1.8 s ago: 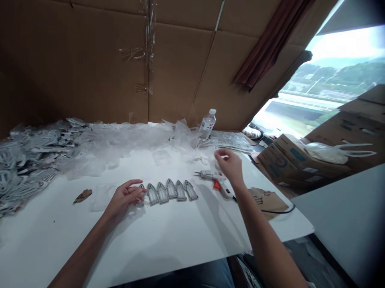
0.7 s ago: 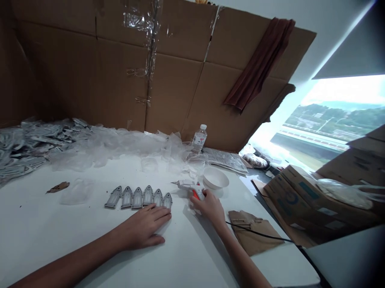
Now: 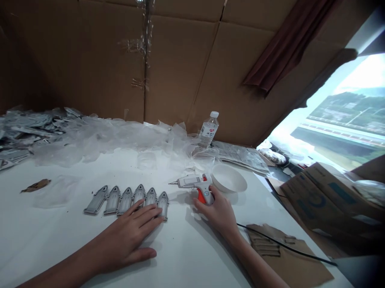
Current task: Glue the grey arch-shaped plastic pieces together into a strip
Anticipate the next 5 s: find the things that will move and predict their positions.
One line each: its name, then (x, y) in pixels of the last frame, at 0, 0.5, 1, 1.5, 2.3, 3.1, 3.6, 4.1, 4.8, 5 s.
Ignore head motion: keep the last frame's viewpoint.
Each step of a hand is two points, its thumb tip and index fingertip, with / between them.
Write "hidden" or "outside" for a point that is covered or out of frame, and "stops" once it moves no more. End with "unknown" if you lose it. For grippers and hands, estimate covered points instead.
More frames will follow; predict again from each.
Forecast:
right hand: (196, 197)/(205, 195) (196, 201)/(204, 201) (196, 202)/(205, 205) (190, 203)/(204, 203) (191, 203)/(204, 203) (192, 203)/(206, 203) (194, 203)/(206, 203) (199, 206)/(208, 205) (194, 204)/(207, 204) (193, 204)/(206, 204)

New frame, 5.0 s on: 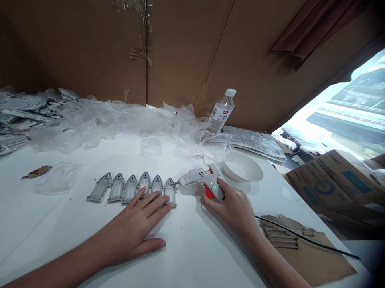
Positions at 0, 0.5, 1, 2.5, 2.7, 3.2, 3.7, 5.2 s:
left hand: (164, 243)/(174, 207) (164, 243)/(173, 207) (163, 244)/(173, 207) (161, 231)/(168, 206) (161, 231)/(168, 207) (160, 231)/(168, 207) stops
right hand: (203, 193)/(218, 194) (203, 193)/(219, 194) (205, 192)/(220, 194) (211, 197)/(216, 196) (212, 199)/(218, 200) (201, 196)/(216, 196) (201, 197)/(214, 196) (205, 196)/(223, 199)

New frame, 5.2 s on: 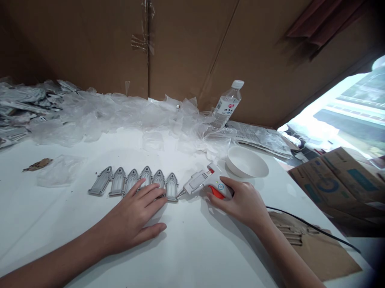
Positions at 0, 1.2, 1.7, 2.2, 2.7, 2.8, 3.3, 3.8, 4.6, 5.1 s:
white hot glue gun with orange trigger: (208, 179) (198, 164) (195, 168) (194, 168) (193, 168) (193, 168) (195, 167) (195, 168) (202, 163) (197, 166)
left hand: (162, 224)/(168, 203) (147, 217)/(161, 193) (147, 219)/(160, 196) (148, 220)/(159, 197) (148, 220)/(159, 197) (148, 220)/(160, 197) (148, 220)/(159, 197) (148, 220)/(159, 197) (147, 215)/(155, 196) (146, 214)/(156, 196)
right hand: (208, 192)/(227, 195) (196, 182)/(205, 176) (198, 184)/(205, 180) (193, 182)/(205, 179) (192, 181)/(205, 178) (192, 181)/(204, 177) (193, 180)/(205, 175) (194, 180)/(207, 177) (195, 180)/(212, 180) (192, 182)/(207, 179)

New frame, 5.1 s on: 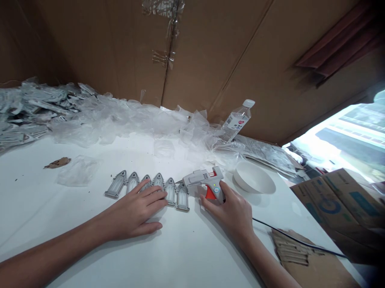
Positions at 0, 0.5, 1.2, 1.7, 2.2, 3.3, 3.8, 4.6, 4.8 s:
white hot glue gun with orange trigger: (207, 178) (207, 179) (220, 175) (207, 181) (203, 185) (204, 185) (205, 186) (202, 175) (197, 171)
left hand: (160, 222)/(169, 205) (161, 223)/(169, 205) (160, 224)/(169, 204) (158, 223)/(168, 204) (158, 222)/(168, 203) (158, 222)/(168, 204) (158, 222)/(168, 204) (157, 212)/(162, 200) (156, 212)/(161, 201)
right hand: (202, 194)/(217, 191) (203, 194)/(218, 194) (211, 191)/(227, 195) (211, 197)/(220, 197) (207, 201)/(216, 198) (204, 200)/(217, 195) (206, 200)/(216, 191) (196, 191)/(208, 186) (193, 186)/(202, 181)

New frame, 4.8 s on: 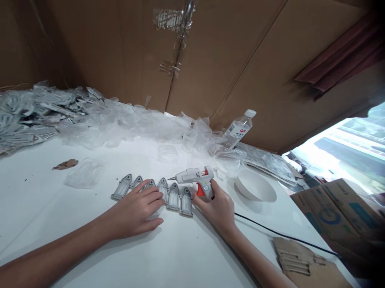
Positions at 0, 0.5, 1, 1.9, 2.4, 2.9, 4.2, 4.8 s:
white hot glue gun with orange trigger: (200, 177) (196, 179) (196, 179) (195, 179) (202, 177) (201, 178) (194, 187) (194, 187)
left hand: (161, 217)/(165, 206) (162, 217)/(164, 208) (161, 216)/(164, 207) (162, 216)/(163, 207) (161, 213)/(163, 204) (160, 209)/(158, 204) stops
right hand: (196, 192)/(205, 187) (199, 192)/(204, 191) (195, 191)/(204, 190) (195, 191)/(205, 190) (197, 190)/(209, 193) (194, 192)/(208, 194) (195, 199)/(203, 195) (194, 199)/(203, 194)

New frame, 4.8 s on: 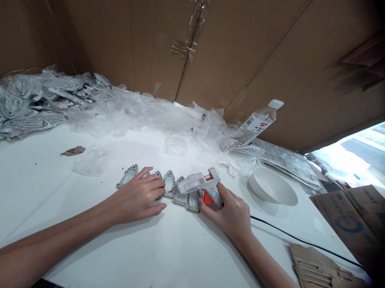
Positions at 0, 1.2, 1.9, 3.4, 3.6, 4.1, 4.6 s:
white hot glue gun with orange trigger: (203, 182) (204, 182) (208, 182) (206, 172) (197, 173) (194, 177) (193, 179)
left hand: (166, 203)/(164, 197) (165, 203)/(163, 197) (166, 202)/(163, 198) (145, 189)/(152, 185) (142, 198)/(155, 189) (143, 206)/(157, 192) (142, 204)/(154, 191)
right hand: (203, 196)/(213, 191) (204, 196)/(213, 188) (207, 195)/(218, 193) (197, 190)/(212, 193) (193, 191)/(205, 188) (194, 195)/(203, 188) (197, 197)/(202, 186)

